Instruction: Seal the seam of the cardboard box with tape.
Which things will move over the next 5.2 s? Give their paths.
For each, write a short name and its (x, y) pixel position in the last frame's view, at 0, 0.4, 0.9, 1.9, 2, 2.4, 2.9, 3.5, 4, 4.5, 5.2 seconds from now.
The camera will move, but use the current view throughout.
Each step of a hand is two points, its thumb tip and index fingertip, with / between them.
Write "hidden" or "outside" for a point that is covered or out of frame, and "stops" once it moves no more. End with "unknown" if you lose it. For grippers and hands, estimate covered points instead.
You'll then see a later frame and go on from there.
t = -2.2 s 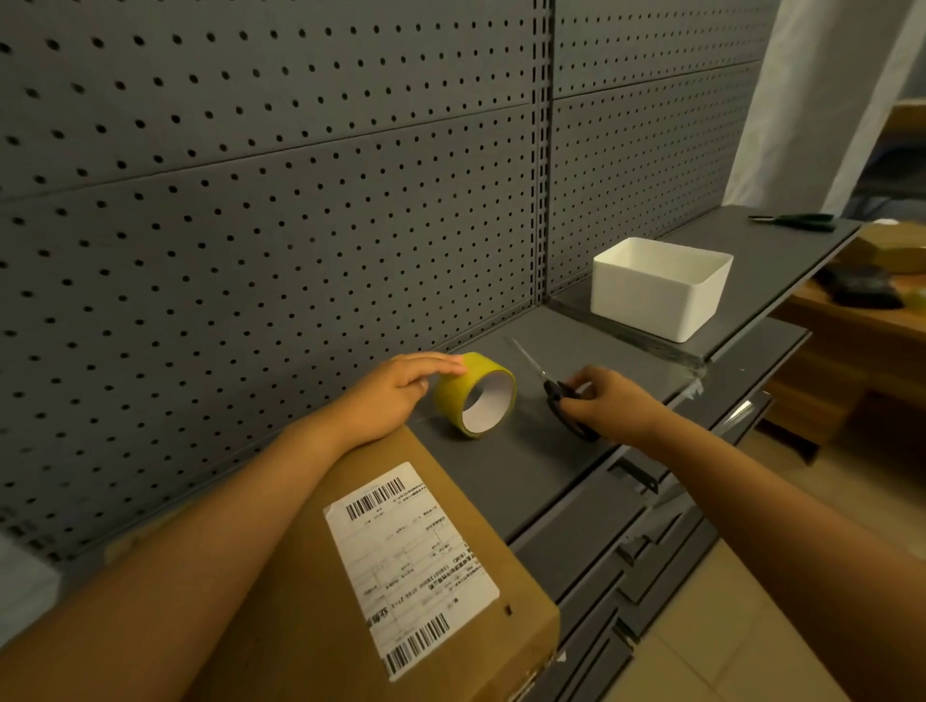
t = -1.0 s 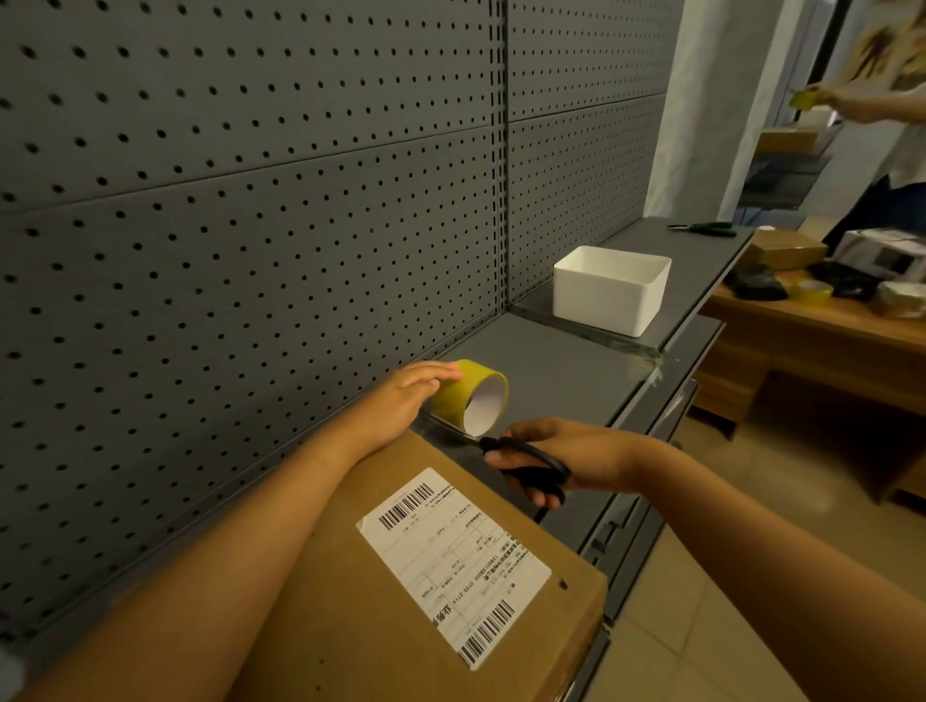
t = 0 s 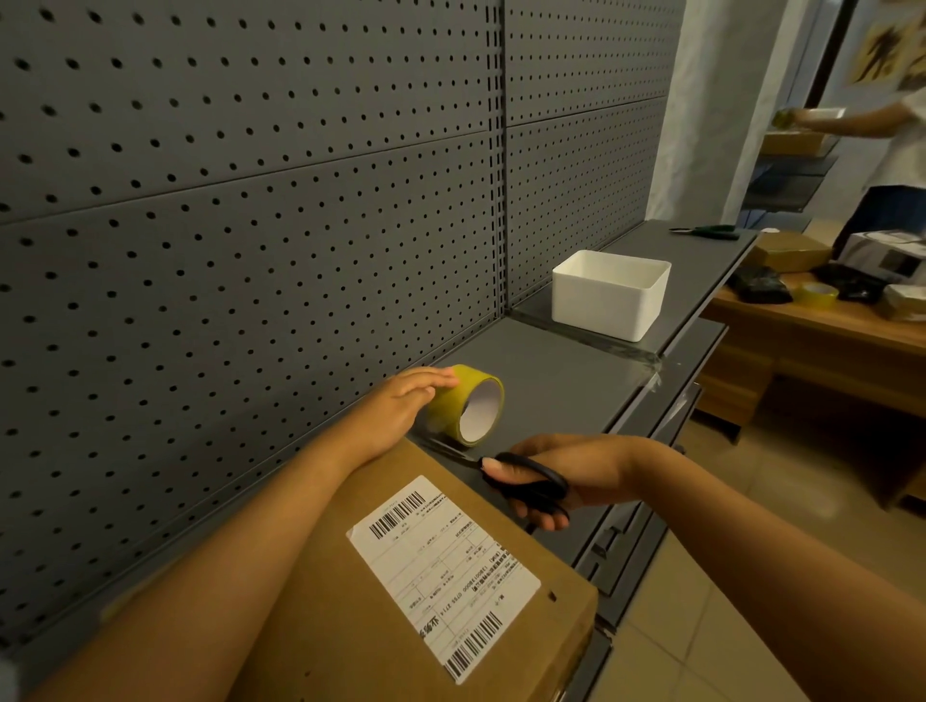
black-handled scissors: (499, 469) (542, 440) (543, 402) (568, 404) stops
yellow tape roll: (467, 405) (468, 405) (469, 406) (472, 404) (474, 402) (468, 393) (483, 375) (459, 382) stops
left hand: (428, 387)/(462, 380) (430, 385)/(460, 380) (431, 391)/(462, 384) (370, 428)/(378, 429) (376, 437)/(380, 429) (394, 446)/(382, 428) (393, 447)/(381, 431) (384, 448)/(381, 437) (386, 450)/(381, 433) (375, 451)/(379, 431) (382, 453)/(366, 411)
right hand: (478, 465)/(498, 500) (536, 438)/(545, 475) (545, 419)/(557, 397) (457, 384)/(446, 372) (458, 383)/(449, 372) (466, 388)/(463, 378) (484, 377)/(480, 368) (472, 397)/(460, 390) (391, 430)/(369, 409) (387, 428)/(380, 411) (381, 459)/(349, 425)

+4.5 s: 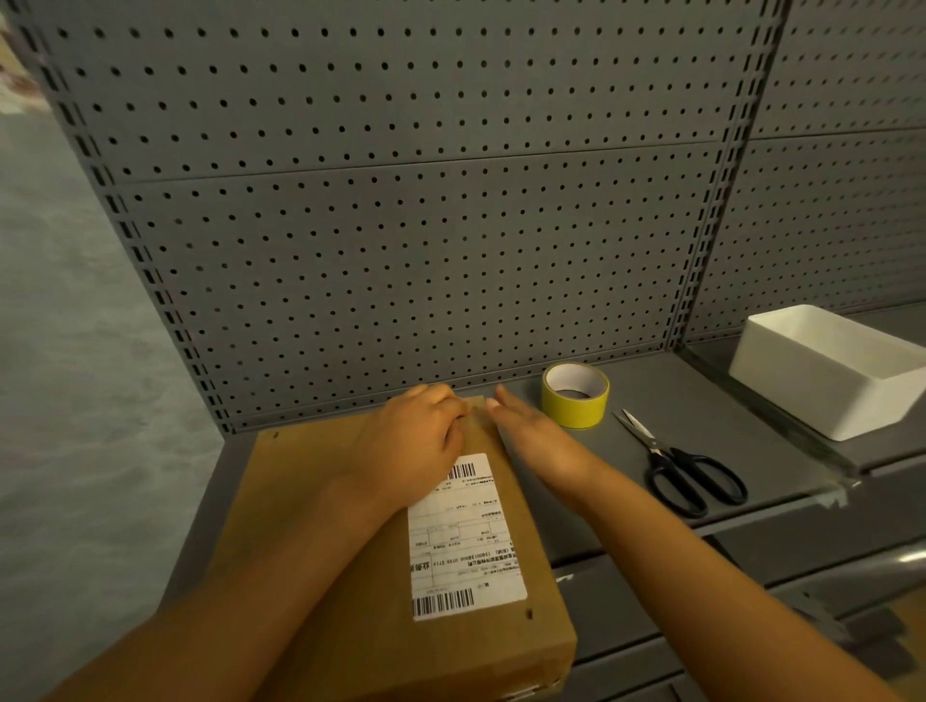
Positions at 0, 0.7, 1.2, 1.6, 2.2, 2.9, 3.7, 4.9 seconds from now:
left hand: (459, 415)/(473, 402) (464, 420)/(469, 381) (462, 425)/(470, 381) (468, 420)/(481, 377) (468, 433)/(490, 390) (465, 429)/(491, 392) (465, 428)/(492, 394) (453, 430)/(491, 389)
right hand: (476, 400)/(485, 387) (462, 424)/(453, 386) (465, 424)/(468, 384) (471, 424)/(478, 382) (482, 411)/(499, 381) (455, 432)/(474, 397) (467, 428)/(467, 397) (471, 415)/(464, 398)

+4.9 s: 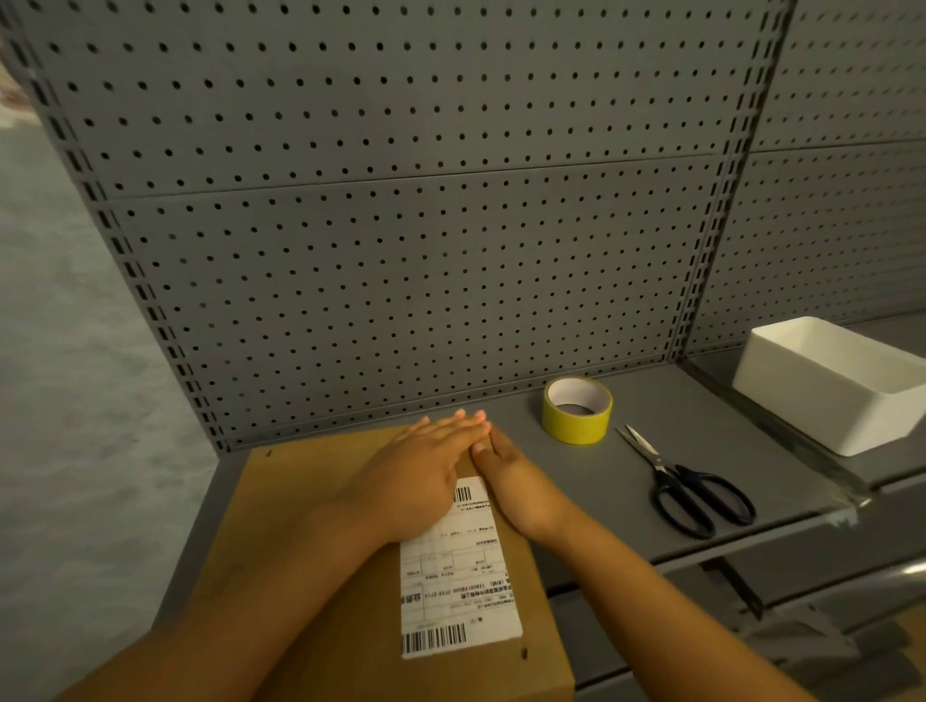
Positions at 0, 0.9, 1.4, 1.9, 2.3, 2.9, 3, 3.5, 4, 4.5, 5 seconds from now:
cardboard box with shipping label: (376, 579) (376, 579) (376, 579) (376, 579) (376, 579) (406, 547) (406, 545) (386, 525) (398, 519) (388, 535) (388, 535)
left hand: (455, 449)/(493, 406) (452, 450)/(489, 404) (456, 453)/(493, 404) (455, 448)/(463, 407) (447, 450)/(433, 396) (400, 439)/(379, 414) (396, 433)/(374, 413) (354, 423)/(305, 432) (329, 437)/(269, 428) (454, 419)/(462, 389) (453, 422)/(481, 386)
right hand: (472, 434)/(465, 415) (463, 449)/(467, 417) (473, 450)/(471, 413) (473, 446)/(469, 406) (464, 449)/(492, 408) (443, 449)/(452, 388) (451, 438)/(461, 381) (476, 433)/(521, 403) (453, 432)/(474, 396) (442, 453)/(458, 413) (450, 452)/(477, 396)

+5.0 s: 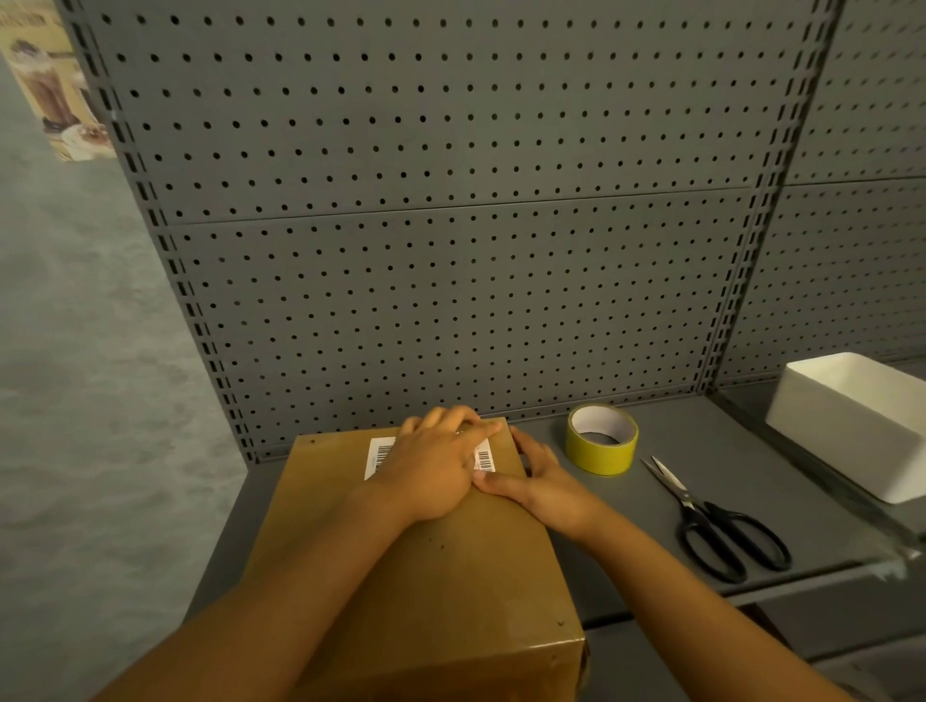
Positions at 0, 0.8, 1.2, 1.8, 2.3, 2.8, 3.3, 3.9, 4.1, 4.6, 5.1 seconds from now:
yellow tape roll: (600, 439) (600, 439) (594, 441) (572, 422) (555, 400) (564, 400) (555, 413) (554, 418) (552, 420) (550, 419) (538, 414)
left hand: (476, 446)/(505, 411) (470, 444)/(500, 413) (471, 438)/(499, 413) (488, 421)/(494, 408) (548, 392)/(527, 369) (548, 434)/(547, 347) (490, 371)/(513, 402) (546, 397)/(514, 377) (543, 408)/(513, 376) (529, 405)/(514, 373) (528, 402)/(502, 372)
right hand: (472, 476)/(500, 421) (476, 474)/(498, 431) (574, 414)/(575, 405) (603, 426)/(603, 422) (595, 372)/(585, 378) (556, 393)/(564, 404) (553, 410)/(567, 421) (535, 435)/(552, 423) (536, 438)/(549, 425) (530, 424)/(540, 418) (536, 406)/(536, 412)

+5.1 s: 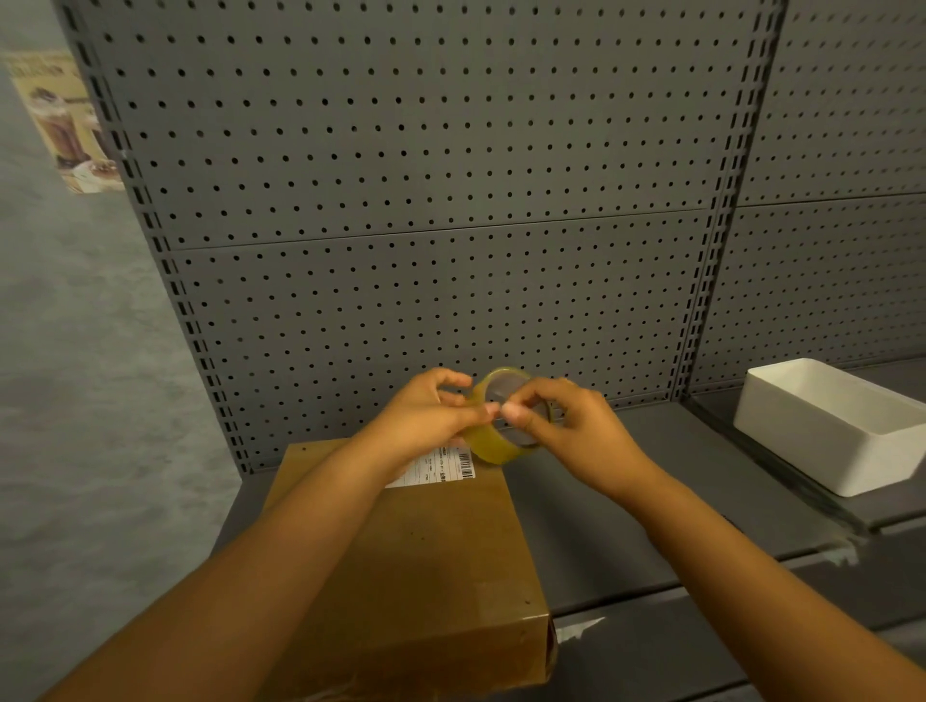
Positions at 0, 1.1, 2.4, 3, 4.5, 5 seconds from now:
yellow tape roll: (506, 415) (499, 416) (474, 415) (474, 418) (472, 424) (468, 428)
left hand: (500, 406)/(479, 380) (482, 416)/(471, 380) (466, 407)/(439, 388) (465, 407)/(438, 398) (464, 418)/(437, 402) (455, 425)/(433, 427)
right hand: (505, 409)/(507, 415) (494, 410)/(499, 425) (471, 402)/(476, 423) (471, 400)/(478, 427) (467, 411)/(473, 433) (458, 418)/(464, 438)

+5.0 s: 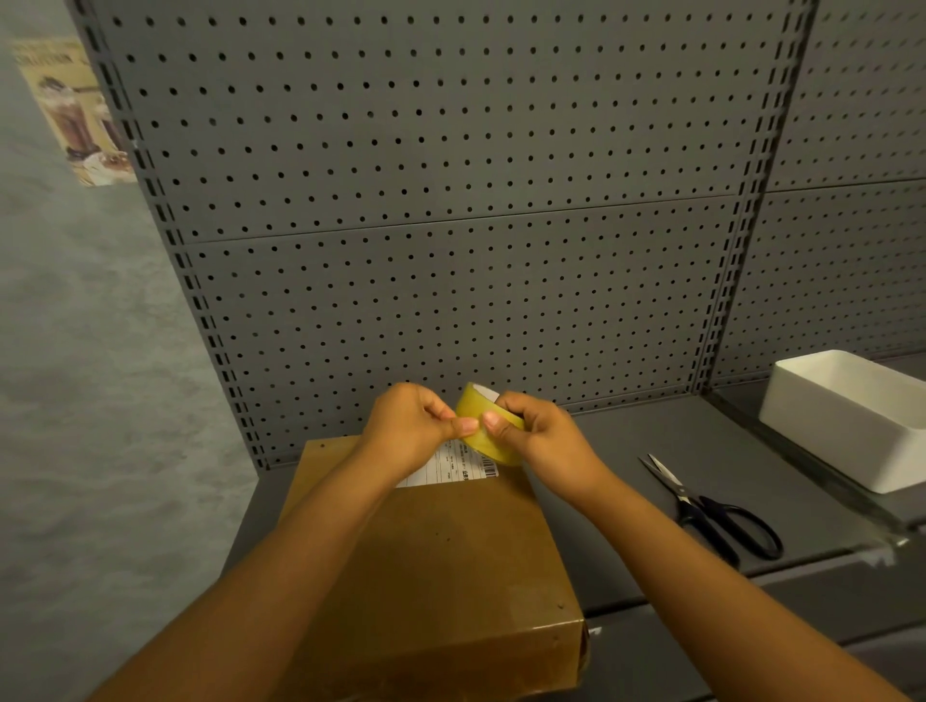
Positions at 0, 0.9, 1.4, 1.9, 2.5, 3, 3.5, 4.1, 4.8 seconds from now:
yellow tape roll: (492, 424) (494, 424) (489, 425) (487, 425) (484, 427) (484, 429) (483, 429) (474, 411) (495, 414)
left hand: (478, 421)/(454, 423) (453, 413)/(451, 420) (440, 411)/(448, 422) (439, 409)/(450, 414) (444, 409)/(453, 421) (450, 396)/(440, 407) (444, 403)/(455, 406) (442, 383)/(454, 387) (435, 376)/(433, 382)
right hand: (481, 414)/(488, 434) (490, 416)/(501, 438) (480, 418)/(492, 439) (481, 419)/(495, 440) (476, 420)/(484, 435) (470, 423)/(478, 438) (472, 421)/(486, 441) (468, 392)/(485, 417) (485, 389)/(511, 412)

